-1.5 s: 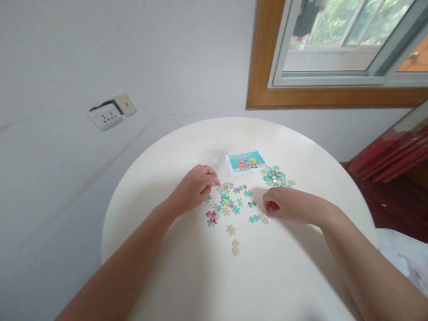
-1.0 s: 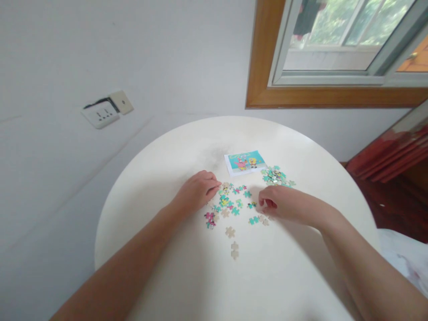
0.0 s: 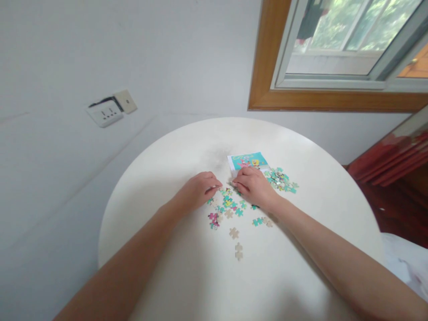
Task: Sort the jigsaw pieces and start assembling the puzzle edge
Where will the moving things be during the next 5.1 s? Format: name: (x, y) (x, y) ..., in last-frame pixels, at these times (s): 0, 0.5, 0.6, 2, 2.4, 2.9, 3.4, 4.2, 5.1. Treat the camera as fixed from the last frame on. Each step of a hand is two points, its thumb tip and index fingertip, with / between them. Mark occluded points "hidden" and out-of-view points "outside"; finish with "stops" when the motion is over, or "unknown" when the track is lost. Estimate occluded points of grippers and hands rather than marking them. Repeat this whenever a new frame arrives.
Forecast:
green jigsaw piece: hidden (232, 180) (231, 180) (228, 186) (254, 177) (281, 180) hidden hidden hidden
left hand: (215, 188)/(221, 189) (215, 185)/(220, 181) (214, 185)/(218, 182) (222, 186)/(222, 187) (212, 169)/(216, 171) (217, 183)/(222, 183) (213, 190)/(218, 190) (210, 202)/(215, 198) (209, 203)/(215, 200)
right hand: (234, 183)/(233, 186) (235, 180)/(234, 184) (233, 180)/(232, 181) (232, 186)/(232, 194) (258, 177)/(259, 183) (283, 180)/(284, 183) (263, 188)/(256, 188) (240, 213)/(230, 205) (230, 209)/(228, 204)

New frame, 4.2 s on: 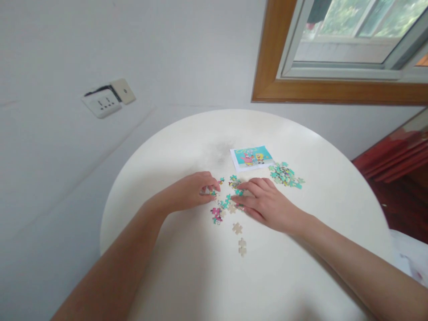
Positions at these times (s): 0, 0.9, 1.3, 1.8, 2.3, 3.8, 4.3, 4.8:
teal jigsaw piece: hidden hidden (232, 203) (233, 202) (242, 193) (277, 162) hidden hidden
right hand: (243, 208)/(233, 200) (234, 204)/(231, 199) (235, 206)/(232, 198) (236, 208)/(234, 207) (243, 195)/(239, 196) (280, 163)/(276, 166) (257, 205)/(250, 200) (259, 194)/(254, 198)

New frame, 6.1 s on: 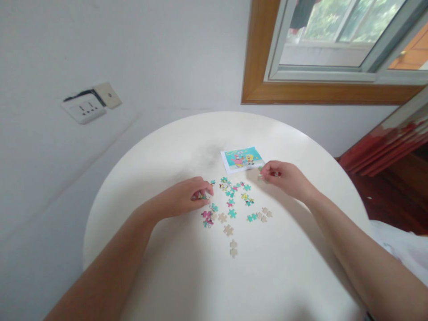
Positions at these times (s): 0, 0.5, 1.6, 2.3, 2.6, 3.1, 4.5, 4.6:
teal patterned jigsaw piece: (261, 171) (273, 168) hidden hidden hidden hidden hidden hidden
yellow jigsaw piece with beige back: hidden hidden (211, 212) (211, 212) (208, 206) hidden (211, 203) (211, 203)
left hand: (207, 201)/(210, 196) (207, 201)/(210, 197) (200, 203)/(207, 197) (206, 200)/(209, 201) (204, 204)/(209, 200) (198, 220)/(205, 215) (194, 205)/(200, 200) (196, 206)/(201, 200)
right hand: (263, 177)/(263, 179) (276, 168)/(273, 168) (229, 214)/(219, 210) (231, 210)/(220, 206) (225, 217)/(216, 210) (216, 225)/(212, 212) (234, 209)/(227, 208) (237, 222)/(229, 221)

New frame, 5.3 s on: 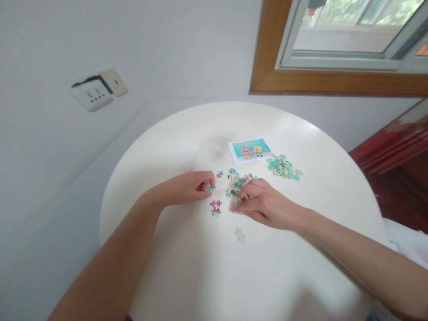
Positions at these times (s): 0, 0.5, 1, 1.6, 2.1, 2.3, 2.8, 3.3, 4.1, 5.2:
pink jigsaw piece with beige back: (235, 206) (240, 195) stops
magenta jigsaw piece with beige back: hidden (273, 207) (273, 207) (273, 207) (273, 207) (273, 207) (276, 203) (274, 199) (268, 187) (269, 188)
beige-backed jigsaw piece: hidden hidden (275, 205) (270, 203) (253, 185) hidden hidden hidden hidden hidden
left hand: (209, 194)/(211, 191) (209, 193)/(212, 190) (239, 238)/(241, 231) (240, 207)/(236, 205) (229, 181)/(226, 182) (229, 181)/(227, 183) (225, 177)/(226, 176) (221, 171)/(222, 170) (217, 170)/(220, 168) (218, 178)/(222, 176)
right hand: (242, 212)/(234, 214) (269, 197)/(261, 203) (282, 210)/(277, 213) (277, 206)/(273, 211) (265, 188)/(253, 191) (270, 178)/(260, 174) (284, 204)/(280, 207) (281, 197)/(275, 202) (273, 186)/(267, 189) (273, 188)/(266, 191)

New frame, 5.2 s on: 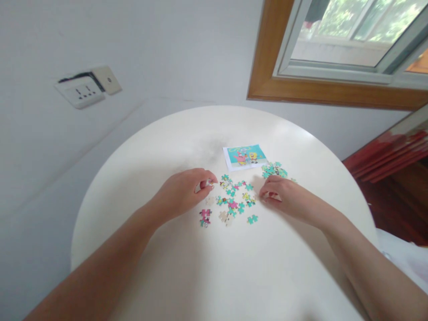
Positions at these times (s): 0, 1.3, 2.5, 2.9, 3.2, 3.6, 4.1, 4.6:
pink jigsaw piece with beige back: (233, 204) (233, 204) (232, 203) (239, 199) (240, 200) (241, 200) hidden hidden
left hand: (210, 186)/(214, 183) (201, 206)/(210, 205) (218, 209)/(220, 205) (206, 203)/(213, 203) (205, 199)/(212, 197) (205, 199)/(213, 196) (198, 204)/(211, 199) (199, 203)/(208, 199)
right hand: (267, 198)/(260, 201) (280, 193)/(265, 193) (246, 215)/(233, 205) (254, 208)/(239, 200) (254, 207)/(239, 201) (255, 206)/(239, 200) (229, 220)/(218, 203) (234, 215)/(223, 203)

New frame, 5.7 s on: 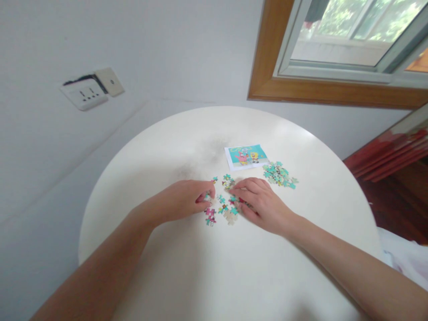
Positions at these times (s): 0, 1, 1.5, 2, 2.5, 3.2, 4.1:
left hand: (206, 202)/(208, 203) (210, 196)/(208, 199) (211, 188)/(208, 191) (204, 179)/(206, 178) (204, 182)/(206, 179) (205, 183)/(208, 180) (207, 213)/(208, 203)
right hand: (238, 205)/(229, 194) (257, 186)/(248, 175) (259, 184)/(250, 174) (264, 181)/(252, 171) (273, 183)/(259, 184) (261, 187)/(253, 183) (269, 198)/(259, 197)

